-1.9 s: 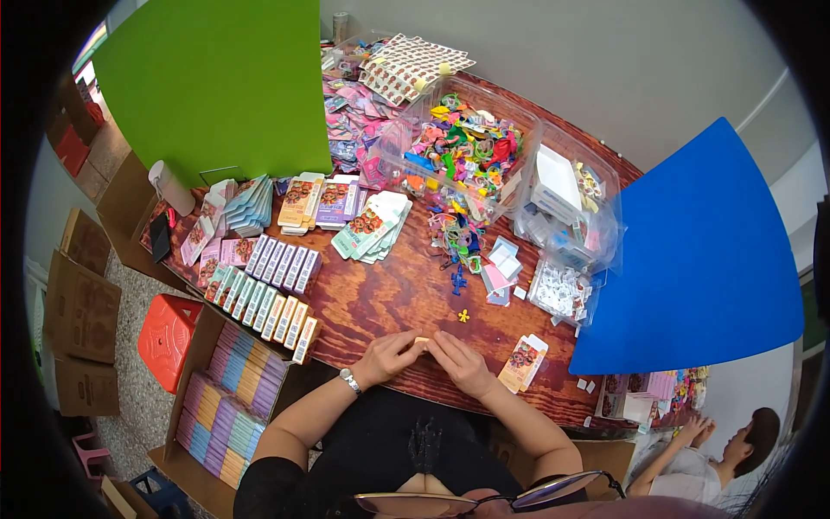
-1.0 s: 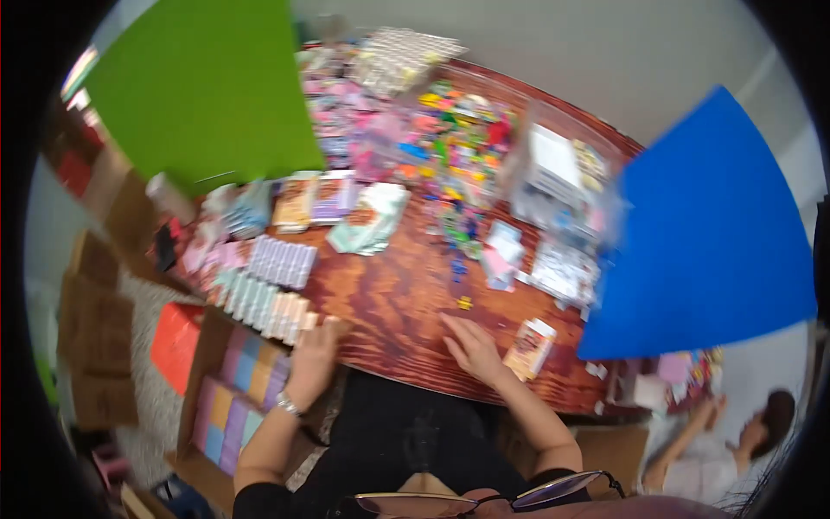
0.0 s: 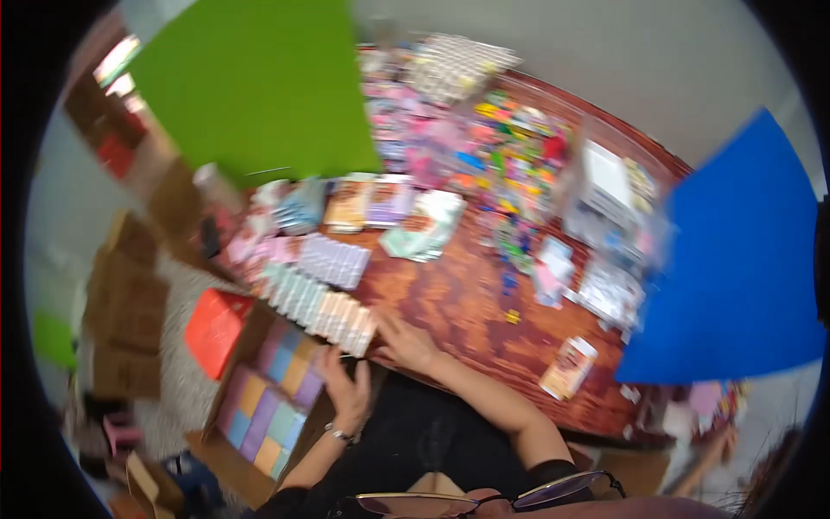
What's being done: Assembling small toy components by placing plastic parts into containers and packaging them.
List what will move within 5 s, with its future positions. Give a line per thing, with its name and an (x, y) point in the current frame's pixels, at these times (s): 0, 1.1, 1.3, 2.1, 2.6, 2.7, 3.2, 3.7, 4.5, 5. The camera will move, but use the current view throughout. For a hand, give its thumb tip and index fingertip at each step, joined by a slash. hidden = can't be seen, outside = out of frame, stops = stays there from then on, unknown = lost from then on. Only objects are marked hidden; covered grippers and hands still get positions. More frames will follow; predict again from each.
orange printed carton: (568, 368) (532, 349) (508, 335) (478, 331) (458, 332) (457, 330) (453, 316) (438, 315) (462, 320) (459, 326)
white picture card: (546, 249) (546, 249) (546, 249) (546, 249) (546, 249) (540, 250) (488, 299) (524, 293) (514, 292) (514, 292)
left hand: (361, 364)/(336, 345) (510, 376)/(508, 332) (498, 355)/(483, 305) (476, 345)/(467, 318) (467, 342)/(452, 312) (466, 342)/(450, 311) (461, 329)/(446, 301) (460, 324)/(443, 299) (467, 336)/(456, 304) (469, 343)/(449, 299)
right hand: (385, 351)/(378, 308) (540, 348)/(552, 347) (511, 339)/(523, 341) (468, 350)/(476, 320) (538, 268)/(558, 247) (543, 269)/(557, 252) (518, 309)/(523, 295) (525, 307)/(527, 291) (470, 336)/(472, 319) (470, 329)/(471, 316)

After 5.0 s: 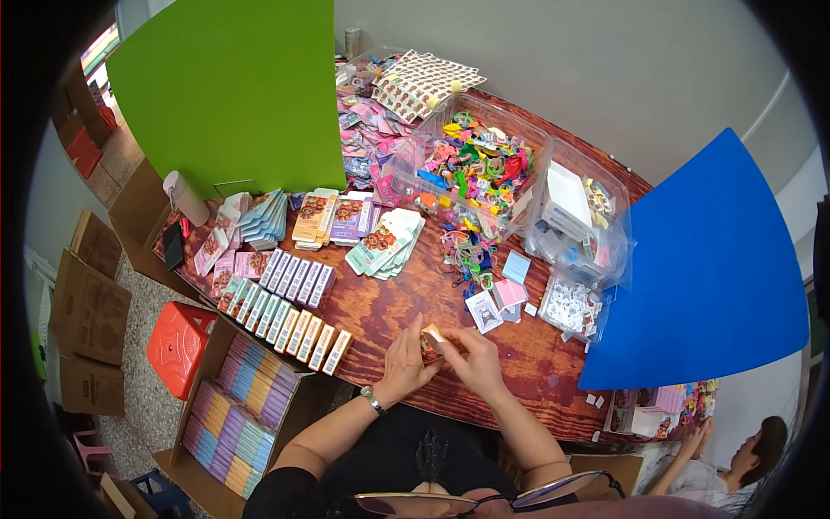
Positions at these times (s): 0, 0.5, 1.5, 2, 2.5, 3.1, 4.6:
orange printed carton: (432, 343) (428, 345) (427, 345) (442, 338) (422, 342) (426, 340) (415, 345)
white picture card: (484, 310) (484, 310) (484, 310) (484, 310) (477, 304) (469, 322) (432, 335)
left hand: (439, 359)/(421, 316) (430, 362)/(412, 316) (423, 352)/(421, 313) (444, 371)/(409, 307) (443, 361)/(421, 330) (446, 358)/(416, 331) (428, 359)/(410, 332)
right hand: (441, 345)/(442, 332) (442, 351)/(439, 336) (435, 352)/(437, 332) (455, 336)/(448, 325) (474, 307)/(483, 285) (497, 325)/(501, 312) (426, 365)/(427, 339)

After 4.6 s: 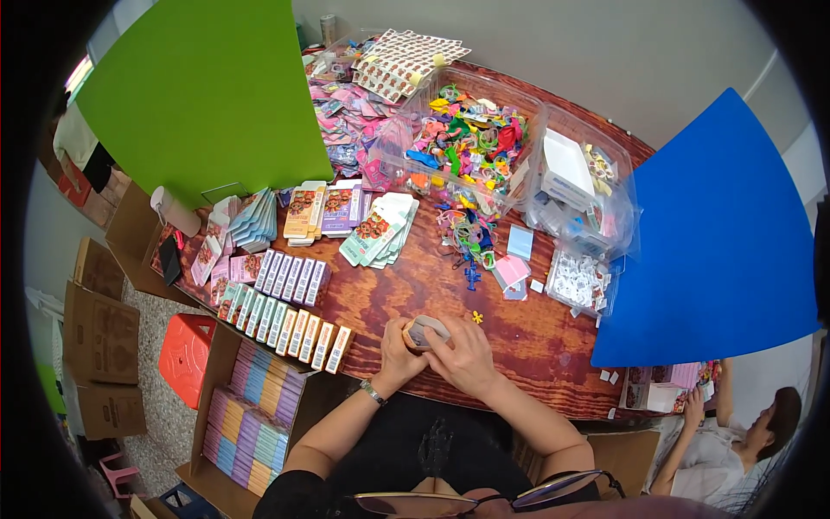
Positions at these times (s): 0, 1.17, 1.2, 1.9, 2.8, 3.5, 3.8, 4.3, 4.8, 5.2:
blue plastic toy figure: (472, 276) (473, 298) (472, 297) hidden (425, 335) (429, 338) (429, 340) (429, 342) stops
small yellow plastic toy: (477, 317) (477, 317) (477, 317) hidden hidden (474, 317) (428, 341) hidden hidden hidden
right hand: (431, 355)/(429, 329) (482, 296)/(483, 286) (480, 298)/(482, 287) (432, 329)/(427, 310) (437, 341)/(440, 331) (468, 324)/(474, 316) (455, 332)/(455, 317) (593, 287)/(597, 285) (599, 290)/(599, 287) (599, 283)/(602, 283)

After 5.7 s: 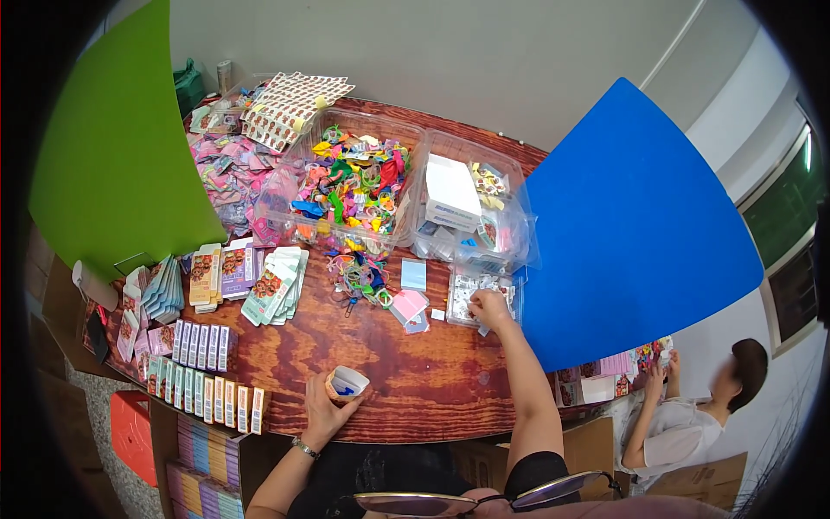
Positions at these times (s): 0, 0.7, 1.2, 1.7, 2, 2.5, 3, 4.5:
orange printed carton: (345, 385) (346, 385) (347, 384) (350, 384) (354, 382) (358, 369) (342, 375) (354, 385)
small white packet: hidden hidden hidden (489, 301) (495, 295) (368, 357) (354, 373) hidden
left hand: (360, 399)/(332, 375) (358, 398)/(332, 375) (361, 396)/(333, 374) (365, 395)/(338, 375) (369, 394)/(342, 374) (374, 380)/(348, 358) (371, 383)/(337, 353) (351, 395)/(351, 383)
right hand: (471, 304)/(474, 299) (476, 309)/(482, 299) (481, 309)/(487, 301) (483, 310)/(489, 300) (490, 301)/(494, 294) (371, 362)/(363, 345) (365, 376)/(351, 359) (372, 393)/(366, 380)

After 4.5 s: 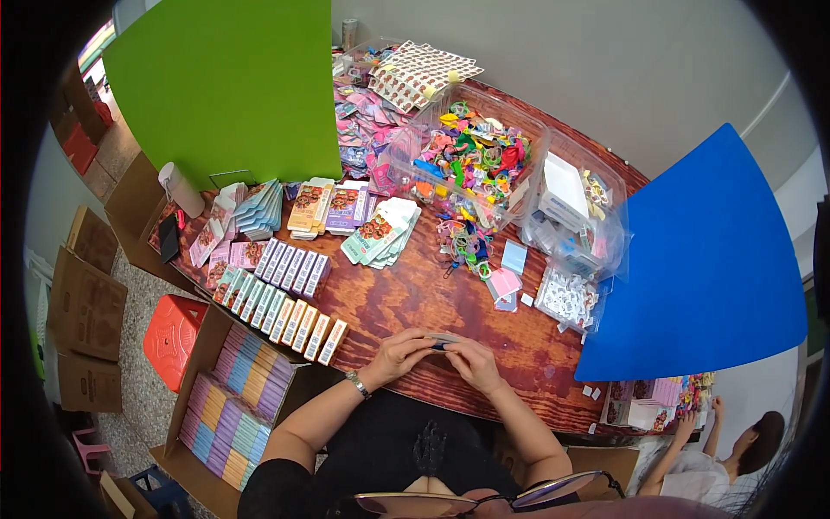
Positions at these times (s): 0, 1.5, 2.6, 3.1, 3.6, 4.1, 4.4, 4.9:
orange printed carton: (440, 341) (438, 345) (347, 348) stops
left hand: (429, 352)/(434, 340) (427, 353)/(430, 342) (334, 304)/(329, 287) (280, 207)/(254, 190) (283, 221)/(256, 206) (278, 218)/(255, 209) stops
right hand: (448, 356)/(448, 342) (453, 359)/(448, 341) (358, 362)/(364, 322) (355, 365)/(360, 320) stops

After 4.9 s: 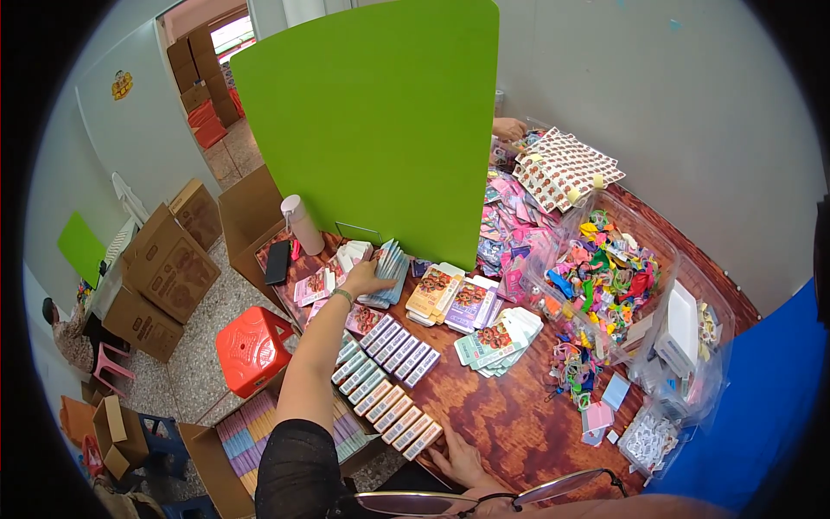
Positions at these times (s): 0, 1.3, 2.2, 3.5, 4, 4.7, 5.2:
stack of flat blue cartons: (389, 265) (539, 399) (544, 417) stops
left hand: (396, 284)/(374, 270) (498, 409)/(519, 386) (536, 436)/(542, 382) (511, 480)/(525, 452) (508, 479)/(523, 448) stops
right hand: (430, 452)/(445, 418) (513, 436)/(538, 410) (549, 419)/(560, 404) (533, 467)/(536, 458) (528, 472)/(532, 464) (529, 477)/(539, 462) (518, 482)/(538, 463)

